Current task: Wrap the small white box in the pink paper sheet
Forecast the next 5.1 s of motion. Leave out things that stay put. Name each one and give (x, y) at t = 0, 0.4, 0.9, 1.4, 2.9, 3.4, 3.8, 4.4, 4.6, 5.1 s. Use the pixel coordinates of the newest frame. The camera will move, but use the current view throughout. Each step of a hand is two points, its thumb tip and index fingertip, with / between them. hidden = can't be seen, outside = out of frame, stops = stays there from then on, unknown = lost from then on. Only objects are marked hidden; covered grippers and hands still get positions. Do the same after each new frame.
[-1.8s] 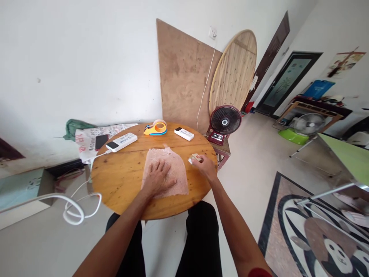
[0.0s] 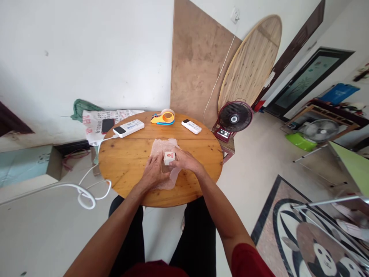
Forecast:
pink paper sheet: (165, 164) (167, 162) (168, 164) (168, 163) (172, 153) (170, 153) (169, 154) (164, 156) stops
left hand: (171, 171)/(163, 151) (171, 173)/(165, 152) (170, 173)/(165, 152) (170, 172)/(166, 153) (172, 156)/(169, 157) (172, 155)/(168, 158) (171, 156)/(167, 159) (156, 159)/(152, 158) (156, 161)/(149, 160) (164, 159)/(161, 160)
right hand: (172, 163)/(173, 156) (174, 166)/(174, 159) (174, 167)/(173, 156) (175, 166)/(173, 156) (183, 155)/(183, 159) (182, 154)/(183, 157) (182, 155)/(181, 153) (173, 164)/(169, 159) stops

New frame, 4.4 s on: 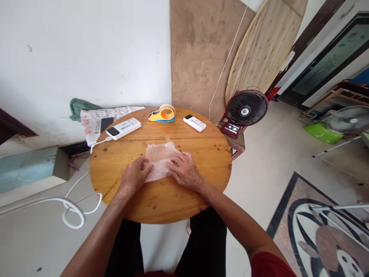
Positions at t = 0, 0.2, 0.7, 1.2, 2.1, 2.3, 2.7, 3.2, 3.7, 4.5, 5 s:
pink paper sheet: (161, 162) (160, 161) (162, 160) (168, 156) (174, 158) (173, 157) (173, 157) (172, 154) (169, 154) (172, 157) (172, 157)
left hand: (152, 165)/(148, 163) (151, 168)/(145, 165) (159, 166)/(156, 167) (169, 166)/(171, 165) (171, 166)/(172, 165) (171, 166)/(172, 164) (172, 166)/(172, 163) (173, 165)/(173, 164) (172, 164)/(172, 164) (170, 165)/(172, 162) (171, 164)/(171, 155)
right hand: (170, 171)/(166, 165) (169, 171)/(166, 166) (168, 171)/(168, 167) (172, 171)/(169, 158) (186, 162)/(184, 159) (187, 162)/(183, 161) (185, 161)/(186, 161) (174, 155)/(177, 145) (179, 162)/(178, 144) (177, 144)/(176, 142) (172, 148)/(172, 147)

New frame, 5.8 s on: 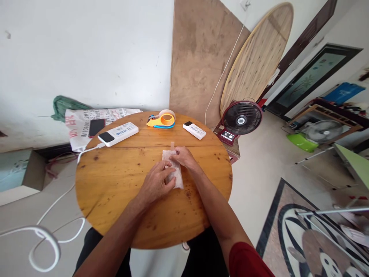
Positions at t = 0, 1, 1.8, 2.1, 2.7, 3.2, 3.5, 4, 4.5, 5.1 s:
pink paper sheet: (174, 168) (173, 166) (172, 180) (171, 182) (174, 184) (176, 177) (176, 175) (175, 176) (174, 178) (171, 176)
left hand: (172, 176)/(176, 171) (172, 176)/(177, 171) (169, 179)/(171, 176) (165, 192)/(171, 178) (168, 188)/(172, 182) (174, 171)/(172, 173) (174, 169)/(176, 167) (176, 177)/(178, 167) (175, 172)/(176, 168) (173, 168)/(176, 172)
right hand: (171, 157)/(174, 157) (172, 153)/(176, 154) (179, 184)/(174, 184) (178, 187)/(172, 187) (183, 188)/(174, 186) (179, 168)/(176, 170) (175, 180)/(174, 167) (175, 180)/(172, 169) (175, 175)/(171, 170) (174, 175)/(171, 165)

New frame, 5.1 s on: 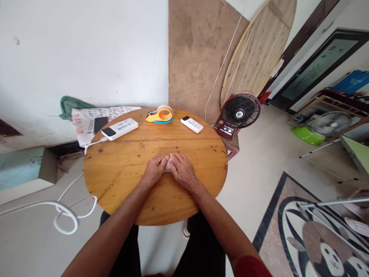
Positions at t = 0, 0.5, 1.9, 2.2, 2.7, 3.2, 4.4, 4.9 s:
right hand: (170, 164)/(168, 155) (168, 166)/(167, 161) (174, 156)/(171, 157) (174, 160)/(170, 160) (174, 162)/(172, 162) (177, 162)/(172, 161) (177, 159)/(176, 155) (176, 160)/(173, 162)

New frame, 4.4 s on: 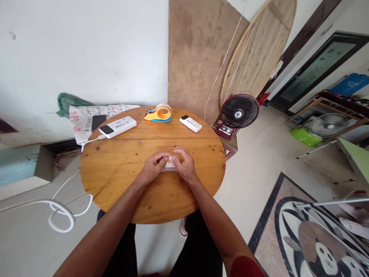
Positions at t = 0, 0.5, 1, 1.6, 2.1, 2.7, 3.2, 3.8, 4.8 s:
right hand: (175, 157)/(173, 153) (174, 159)/(171, 161) (172, 161)/(169, 160) (175, 161)/(171, 159) (180, 158)/(175, 156) (176, 160)/(172, 158) (177, 160)/(172, 156) (180, 155)/(178, 152) (174, 148)/(174, 142)

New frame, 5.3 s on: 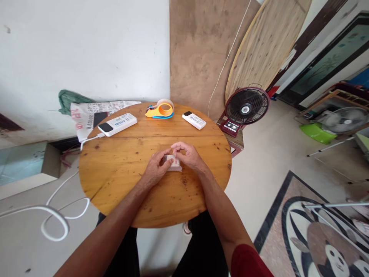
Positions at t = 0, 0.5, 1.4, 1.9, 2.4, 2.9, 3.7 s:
right hand: (175, 154)/(172, 149) (177, 157)/(169, 152) (181, 155)/(176, 149) (175, 151)/(175, 153) (175, 154)/(174, 157) (175, 157)/(174, 161) (174, 159)/(173, 162)

